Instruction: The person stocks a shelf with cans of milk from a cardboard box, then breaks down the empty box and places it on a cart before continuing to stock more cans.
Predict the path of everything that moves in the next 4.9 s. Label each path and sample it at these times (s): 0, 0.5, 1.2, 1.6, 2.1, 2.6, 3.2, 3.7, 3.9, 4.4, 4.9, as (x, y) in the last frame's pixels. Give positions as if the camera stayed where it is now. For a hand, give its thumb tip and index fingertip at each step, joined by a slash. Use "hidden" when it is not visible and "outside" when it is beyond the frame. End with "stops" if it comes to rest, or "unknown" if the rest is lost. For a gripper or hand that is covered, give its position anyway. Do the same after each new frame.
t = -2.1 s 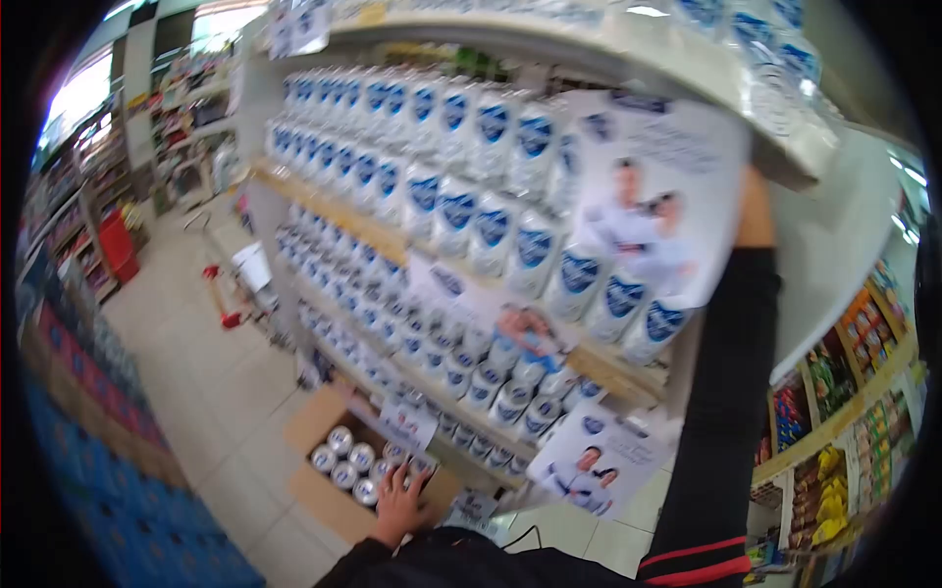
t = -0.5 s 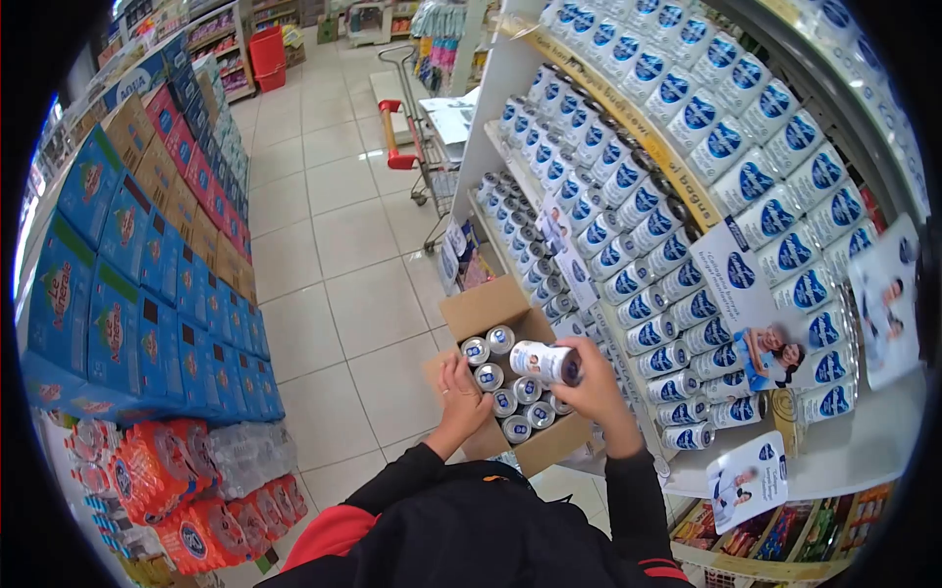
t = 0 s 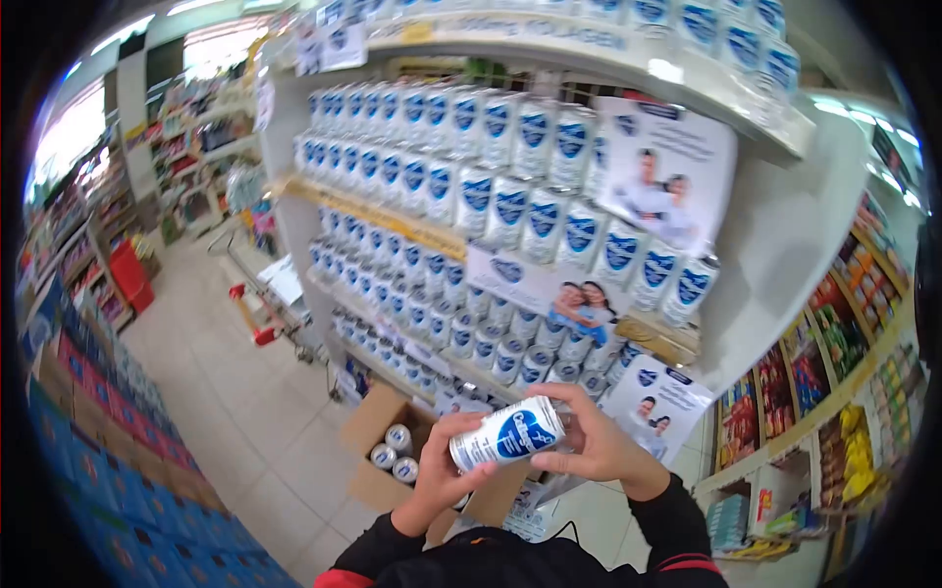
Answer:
white and blue milk can: (508, 435) (721, 183) (653, 153) (650, 154) (646, 155) (651, 152) hidden hidden hidden hidden hidden
white and blue milk can: (397, 438) (397, 438) (397, 438) (397, 438) (397, 438) (397, 438) (397, 438) (397, 437) (404, 436) (408, 434) (440, 445)
left hand: (497, 467)/(476, 423) (457, 466)/(444, 446) (443, 479)/(433, 468) (446, 478)/(434, 467) (445, 479)/(434, 470) (445, 478)/(435, 469) (425, 488)/(393, 476) (426, 489)/(382, 477) (427, 489)/(381, 477) (422, 494)/(381, 475) (398, 445)/(400, 425)
right hand: (543, 456)/(536, 410) (724, 209)/(735, 162) (658, 159)/(649, 122) (653, 159)/(646, 124) (651, 157)/(642, 127) (659, 135)/(657, 109) (787, 197)/(779, 155) (402, 426)/(389, 420) (407, 444)/(397, 423) (405, 446)/(402, 417) (449, 471)/(445, 425)

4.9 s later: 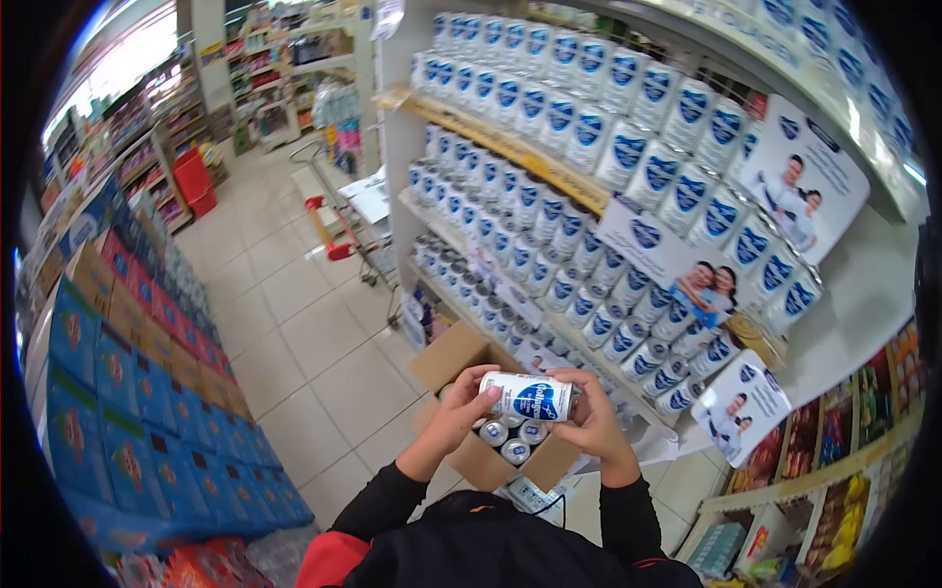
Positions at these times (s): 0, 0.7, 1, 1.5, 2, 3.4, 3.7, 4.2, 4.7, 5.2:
white and blue milk can: (527, 397) (844, 216) (799, 172) (775, 170) (764, 168) hidden hidden hidden hidden hidden
left hand: (499, 391)/(499, 369) (483, 438)/(455, 397) (475, 434)/(449, 397) (479, 434)/(449, 399) (476, 430)/(446, 396) (456, 427)/(421, 407) (434, 442)/(402, 422) (357, 466)/(327, 450) (350, 464)/(325, 449) (349, 479)/(327, 463)
right hand: (548, 427)/(558, 378) (843, 234)/(868, 211) (805, 174)/(816, 142) (780, 165)/(782, 135) (767, 159)/(770, 142) (522, 365)/(520, 341) (449, 408)/(458, 385) (450, 399)/(447, 382) (452, 408)/(440, 391) (471, 397)/(462, 377)

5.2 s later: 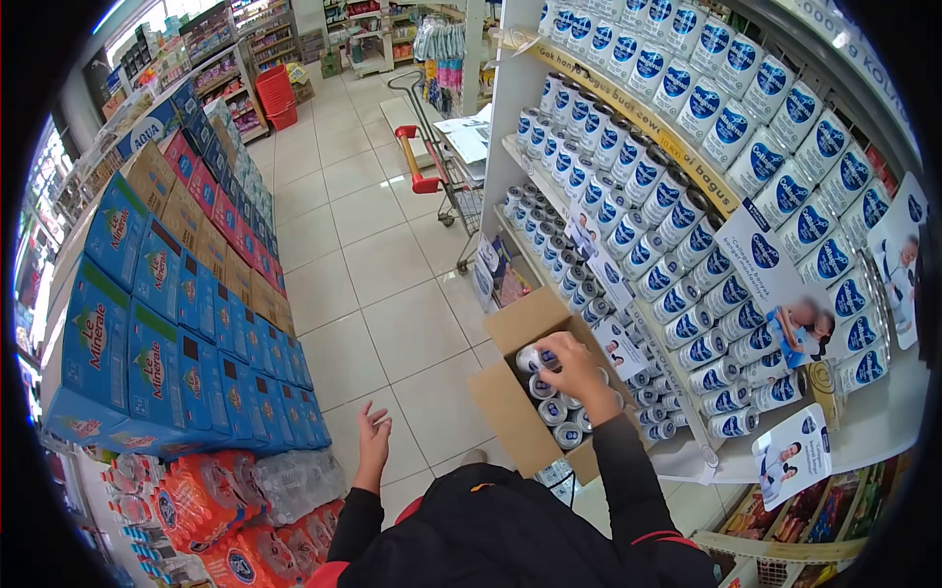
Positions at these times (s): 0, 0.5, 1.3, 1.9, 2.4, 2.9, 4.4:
white and blue milk can: (539, 359) (610, 393) hidden (882, 238) (877, 232) (876, 229) hidden
left hand: (387, 423)/(368, 401) (572, 413)/(576, 370) (573, 437)/(572, 404) (555, 448)/(555, 424) (555, 446)/(553, 426) (551, 460)/(548, 442) (383, 522)/(383, 519)
right hand: (545, 369)/(542, 347) (649, 396)/(656, 353) unknown

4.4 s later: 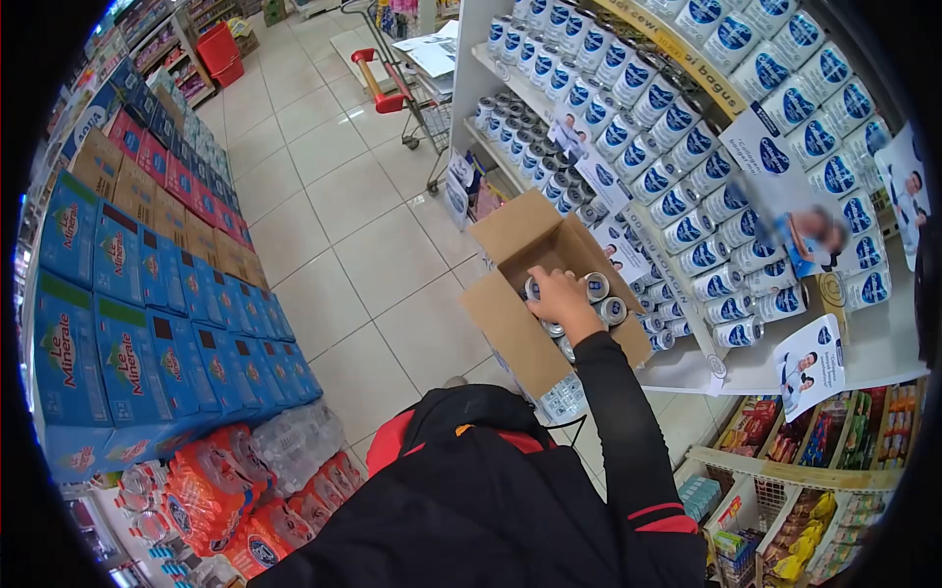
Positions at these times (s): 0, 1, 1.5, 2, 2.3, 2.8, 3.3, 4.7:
white and blue milk can: (539, 288) (707, 357) (917, 328) hidden (897, 195) (891, 188) (888, 186) hidden
left hand: (392, 471)/(391, 467) (679, 369)/(694, 318) (549, 322)/(533, 285) (540, 319)/(526, 284) (540, 318)/(526, 285) (533, 316)/(523, 286) (531, 316)/(523, 286) (514, 332)/(494, 284)
right hand: (531, 301)/(540, 274) (725, 388)/(757, 343) unknown

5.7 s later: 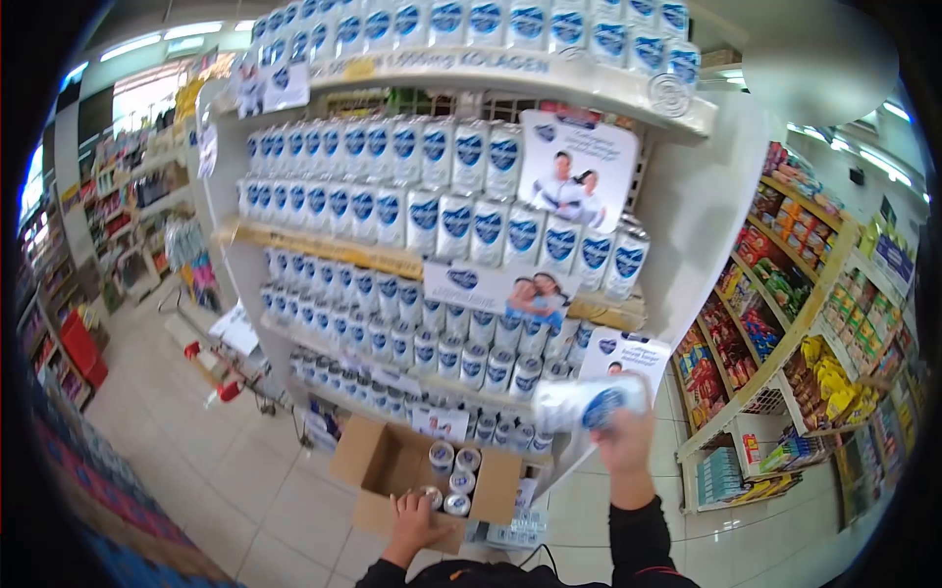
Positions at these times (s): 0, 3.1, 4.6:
white and blue milk can: (589, 404) (597, 152) hidden
left hand: (455, 527)/(433, 493) (440, 510)/(417, 494) (434, 526)/(431, 506)
right hand: (615, 407)/(617, 376) (603, 148)/(601, 132) (429, 467)/(436, 444)

